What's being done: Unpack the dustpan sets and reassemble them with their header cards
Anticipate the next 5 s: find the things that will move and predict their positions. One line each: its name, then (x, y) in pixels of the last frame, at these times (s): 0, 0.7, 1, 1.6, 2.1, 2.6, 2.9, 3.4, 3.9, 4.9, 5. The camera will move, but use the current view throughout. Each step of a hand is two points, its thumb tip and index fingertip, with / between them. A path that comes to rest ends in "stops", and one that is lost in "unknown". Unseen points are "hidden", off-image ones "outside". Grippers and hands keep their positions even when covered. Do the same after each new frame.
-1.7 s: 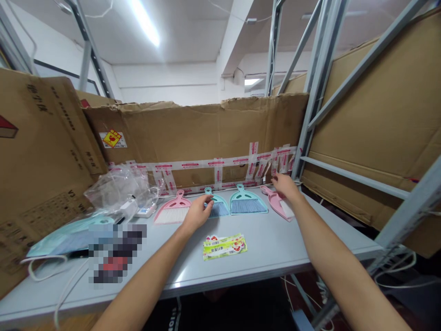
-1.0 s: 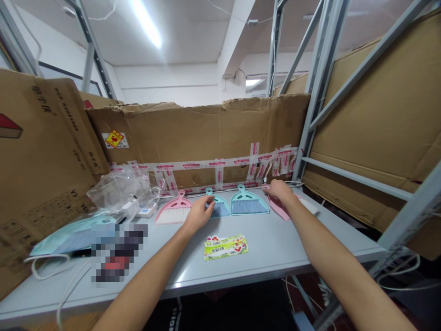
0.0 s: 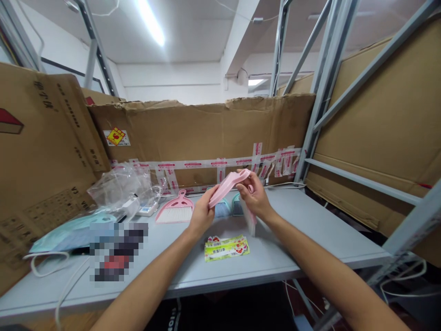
pink hand brush with white bristles: (248, 210) (298, 201) (294, 197) (269, 191) (304, 192) (287, 196) (291, 198) (297, 201) (285, 197) stops
left hand: (213, 203)/(219, 184) (210, 199)/(216, 193) (210, 199)/(216, 192) (209, 201)/(217, 193) (210, 201)/(217, 193) (211, 200)/(218, 194) (211, 201)/(218, 194) (211, 202)/(218, 196) (214, 198)/(217, 196) (214, 198)/(218, 194) (214, 197)/(217, 192)
right hand: (237, 184)/(236, 175) (296, 166)/(290, 173) (281, 164)/(278, 161) (268, 156)/(263, 162) (273, 169)/(274, 173) (284, 159)/(280, 167) (277, 169)/(278, 174) (284, 166)/(284, 173) (287, 162)/(282, 170) stops

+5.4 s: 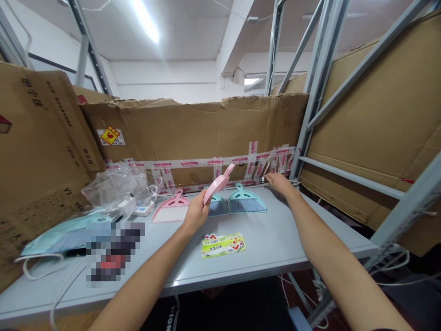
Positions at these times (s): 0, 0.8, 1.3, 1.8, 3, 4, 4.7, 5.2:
pink dustpan: (217, 185) (217, 185) (217, 185) (218, 185) (220, 195) (210, 183) stops
pink hand brush with white bristles: (282, 196) (287, 196) hidden hidden (264, 191) (217, 186) (213, 181) (212, 183)
left hand: (210, 196)/(213, 190) (211, 196)/(214, 191) (211, 197)/(214, 192) (211, 197)/(214, 190) (211, 194)/(211, 193) (207, 190)/(205, 187) (201, 188)/(198, 178) (202, 188)/(198, 178)
right hand: (265, 176)/(266, 180) (292, 162)/(288, 171) (263, 178)/(264, 183) (256, 176)/(258, 182) (273, 154)/(268, 162) (223, 186)/(228, 171) (218, 189)/(223, 185) (221, 190)/(221, 174)

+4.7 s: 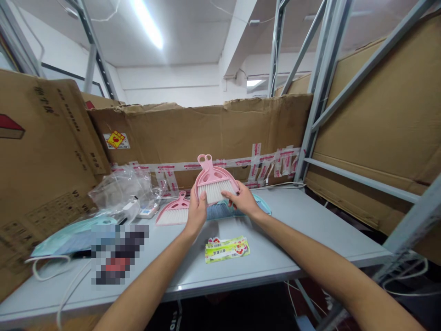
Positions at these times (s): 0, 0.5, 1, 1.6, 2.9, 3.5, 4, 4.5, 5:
left hand: (205, 190)/(201, 180) (205, 191)/(201, 180) (216, 197)/(199, 180) (214, 193)/(200, 180) (205, 191)/(202, 188) stops
right hand: (222, 191)/(227, 187) (224, 193)/(224, 176) (223, 193)/(224, 180) (218, 200)/(226, 177) (231, 188)/(227, 183) (220, 201)/(225, 181) (228, 190)/(227, 185) stops

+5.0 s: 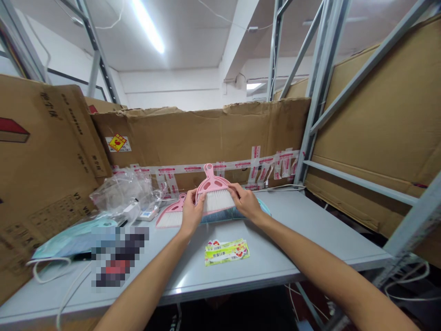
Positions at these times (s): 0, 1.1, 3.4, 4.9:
pink dustpan: (216, 193) (211, 202) hidden (284, 203)
pink hand brush with white bristles: (216, 194) (211, 203) hidden (285, 204)
left hand: (204, 193)/(201, 191) (205, 192)/(207, 191) (217, 200)/(219, 206) (221, 210)/(220, 217)
right hand: (229, 190)/(226, 187) (219, 202)/(221, 201) unknown

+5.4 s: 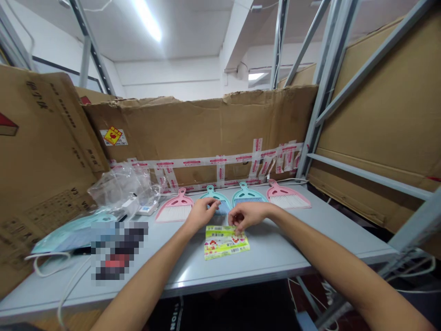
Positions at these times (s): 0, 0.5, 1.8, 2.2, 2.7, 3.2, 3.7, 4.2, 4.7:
green and white header card: (224, 234) (219, 193) (211, 211) (209, 220) stops
left hand: (220, 200)/(220, 207) (219, 195)/(220, 203) (203, 211)/(200, 202) (199, 225)/(193, 215) (201, 228)/(192, 220) (202, 225)/(191, 218) (203, 228)/(192, 219) (203, 222)/(192, 215) (202, 222)/(192, 215)
right hand: (239, 240)/(234, 229) (220, 205)/(226, 205) (226, 209)/(222, 212) (226, 220)/(222, 223) stops

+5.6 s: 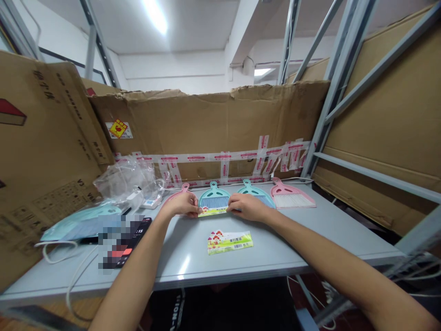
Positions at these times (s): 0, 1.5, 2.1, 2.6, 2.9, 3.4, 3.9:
left hand: (206, 214)/(195, 208) (205, 215)/(204, 200) (207, 214)/(209, 198) (203, 215)/(206, 195) stops
right hand: (232, 210)/(227, 214) (227, 211)/(225, 207) (227, 212)/(225, 208) (228, 211)/(225, 207) (228, 210)/(226, 207) (229, 208)/(228, 206) (230, 202)/(229, 201)

